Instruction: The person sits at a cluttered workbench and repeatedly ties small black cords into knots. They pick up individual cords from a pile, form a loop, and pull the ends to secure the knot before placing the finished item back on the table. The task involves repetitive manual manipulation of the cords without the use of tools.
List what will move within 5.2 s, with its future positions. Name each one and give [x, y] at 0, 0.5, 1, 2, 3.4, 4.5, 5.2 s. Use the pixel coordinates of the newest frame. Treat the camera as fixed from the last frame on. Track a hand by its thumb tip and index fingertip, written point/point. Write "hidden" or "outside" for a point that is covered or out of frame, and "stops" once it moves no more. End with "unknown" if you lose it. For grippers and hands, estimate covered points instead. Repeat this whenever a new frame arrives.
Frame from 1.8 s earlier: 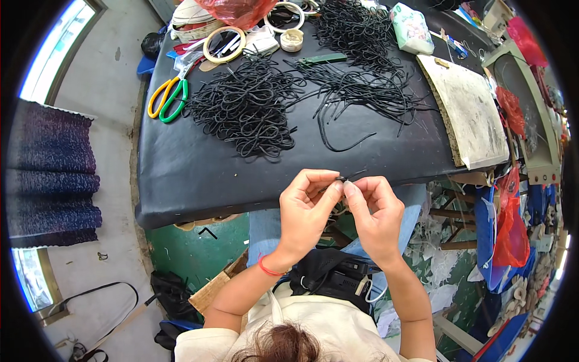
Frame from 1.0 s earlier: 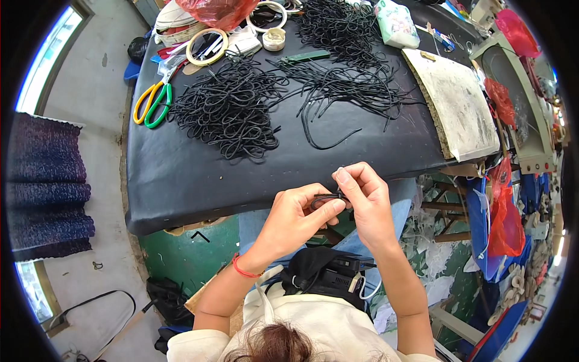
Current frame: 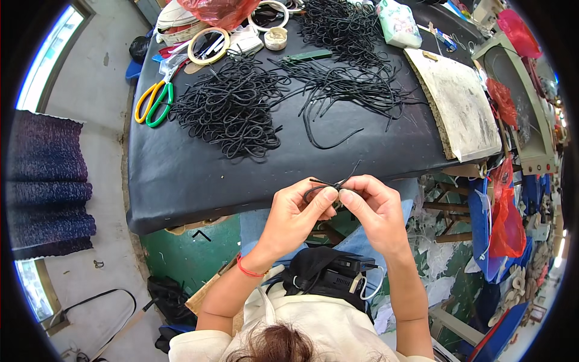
black cord: [337, 186] [330, 184] [343, 196] [348, 190] [337, 179] hidden hidden
black cord: [319, 148] [319, 148] [319, 148] [319, 148] [319, 148] [325, 170] [312, 163]
left hand: [332, 191]/[335, 194] [331, 178]/[340, 174] [338, 192]/[348, 198] [342, 198]/[346, 188] [330, 181]/[332, 180] [315, 174]/[323, 170] [304, 167]/[313, 166]
right hand: [345, 194]/[340, 189] [355, 190]/[353, 185] [354, 169]/[344, 182] [353, 174]/[357, 184] [343, 188]/[338, 184] [339, 156]/[342, 143] [332, 169]/[331, 157]

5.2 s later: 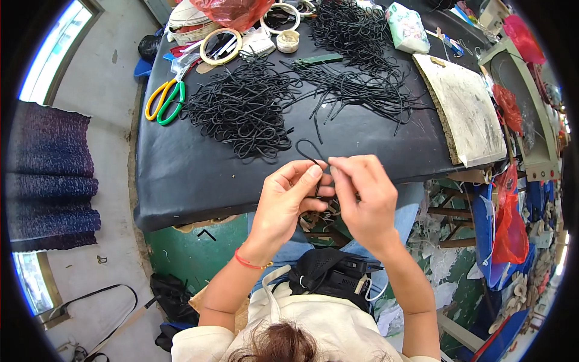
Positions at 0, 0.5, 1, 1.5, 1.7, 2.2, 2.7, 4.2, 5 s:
black cord: [323, 165] [314, 175] [326, 178] [337, 184] [337, 187] [339, 181] [346, 185] [349, 199] [347, 193]
left hand: [315, 169]/[324, 167] [311, 164]/[319, 166] [326, 185]/[328, 184] [330, 189]/[338, 176] [332, 190]/[336, 181] [333, 187]/[333, 174] [337, 196]/[340, 184] [348, 206]/[348, 209] [342, 198]/[343, 197]
right hand: [342, 171]/[342, 159] [352, 181]/[352, 170] [358, 198]/[356, 183] [350, 198]/[346, 188] [349, 206]/[343, 196] [343, 192]/[347, 191] [342, 187]/[347, 172] [355, 180]/[355, 197] [355, 190]/[353, 194]

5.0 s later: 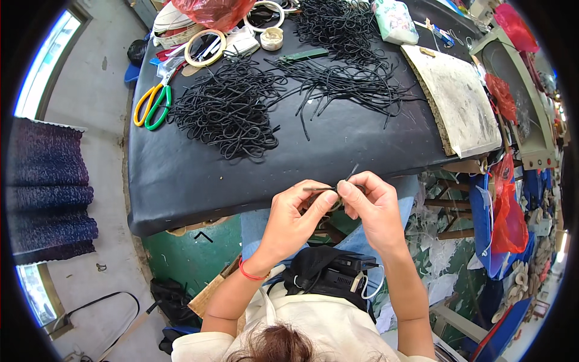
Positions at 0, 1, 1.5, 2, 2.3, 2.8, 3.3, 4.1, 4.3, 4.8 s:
black cord: [337, 190] [339, 191] [342, 195] [338, 183] [332, 183] [206, 99] hidden hidden hidden hidden
black cord: hidden hidden hidden hidden hidden hidden hidden [329, 188] [326, 189] [310, 170]
bundle of straight black cords: [348, 85] [348, 85] [348, 85] [348, 85] [348, 85] [346, 80] [346, 112] stops
left hand: [331, 195]/[333, 194] [331, 198]/[336, 191] [334, 200]/[335, 199] [317, 172]/[337, 180] [285, 157]/[329, 178] [221, 104]/[210, 104] [258, 135]/[245, 117] [311, 194]/[321, 192] [314, 190]/[322, 191] [309, 176]/[316, 172]
right hand: [343, 186]/[342, 190] [344, 174]/[340, 181] [358, 169]/[350, 189] [371, 161]/[342, 176] [376, 159]/[336, 176] [359, 101]/[359, 97] [361, 114]/[359, 105] [357, 178]/[354, 167] [360, 150]/[366, 142] [325, 179]/[323, 172]

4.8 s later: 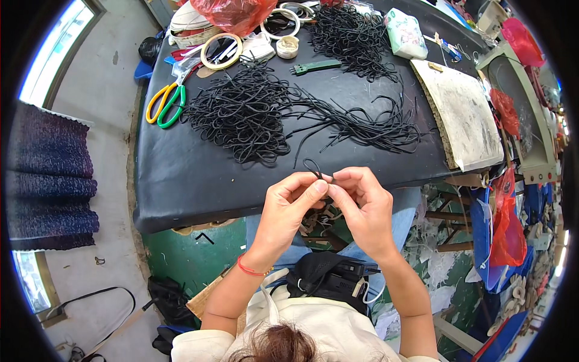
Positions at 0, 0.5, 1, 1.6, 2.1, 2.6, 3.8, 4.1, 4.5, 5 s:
black cord: [321, 177] [321, 179] [335, 200] [331, 188] [337, 193] [345, 210] [348, 197] [342, 193] [337, 192] [338, 198]
left hand: [320, 183]/[326, 179] [316, 180]/[326, 181] [327, 208]/[328, 202] [324, 193]/[329, 181] [330, 203]/[319, 179] [338, 218]/[331, 188] [338, 212]/[343, 209] [336, 198]/[339, 196] [332, 194]/[332, 194] [336, 197]/[343, 198]
right hand: [335, 186]/[333, 180] [346, 194]/[347, 183] [361, 189]/[360, 180] [342, 215]/[331, 207] [339, 194]/[344, 190] [349, 176]/[348, 186] [354, 174]/[355, 185] [351, 183]/[348, 183] [345, 201]/[341, 197] [352, 187]/[346, 174]

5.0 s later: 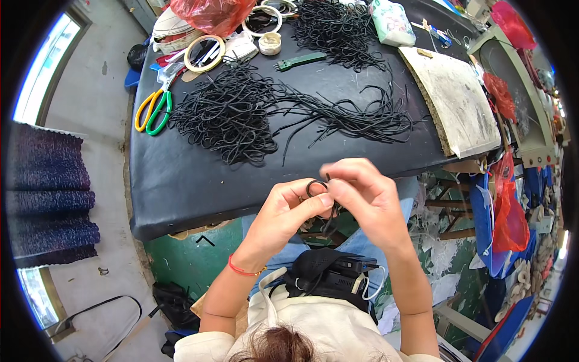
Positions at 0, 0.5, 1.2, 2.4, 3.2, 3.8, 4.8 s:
black cord: [327, 194] [332, 200] [334, 197] [339, 195] [332, 186] hidden hidden
left hand: [325, 193]/[334, 194] [329, 200]/[339, 202] [331, 203]/[331, 194] [334, 203]/[331, 198] [317, 180]/[328, 180] [280, 153]/[279, 147] [325, 147]/[331, 149]
right hand: [341, 182]/[335, 169] [341, 174]/[337, 177] [337, 189]/[343, 197] [342, 175]/[345, 189] [356, 173]/[337, 185] [347, 166]/[347, 162] [377, 124]/[382, 115]

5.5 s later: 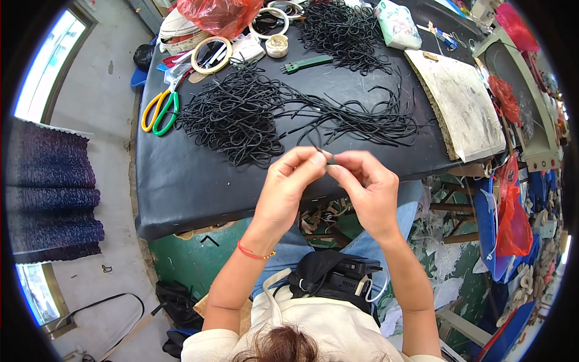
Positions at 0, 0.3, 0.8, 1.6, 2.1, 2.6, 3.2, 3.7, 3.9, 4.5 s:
black cord: [322, 156] [329, 164] [330, 176] [337, 175] [333, 172] [324, 171] [328, 179] [335, 185] [334, 183] [344, 182]
left hand: [310, 151]/[319, 149] [319, 165]/[328, 163] [324, 177]/[331, 174] [332, 183]/[335, 181] [326, 176]/[332, 175] [319, 177]/[322, 176] [324, 185]/[329, 173] [326, 191]/[329, 178] [328, 191]/[328, 178] [331, 196]/[322, 174]
right hand: [339, 170]/[340, 160] [347, 174]/[346, 161] [341, 182]/[342, 175] [342, 178]/[343, 175] [348, 181]/[346, 173] [352, 192]/[351, 180] [341, 199]/[338, 188] [337, 198]/[337, 194] [337, 191]/[341, 194] [338, 182]/[346, 184]

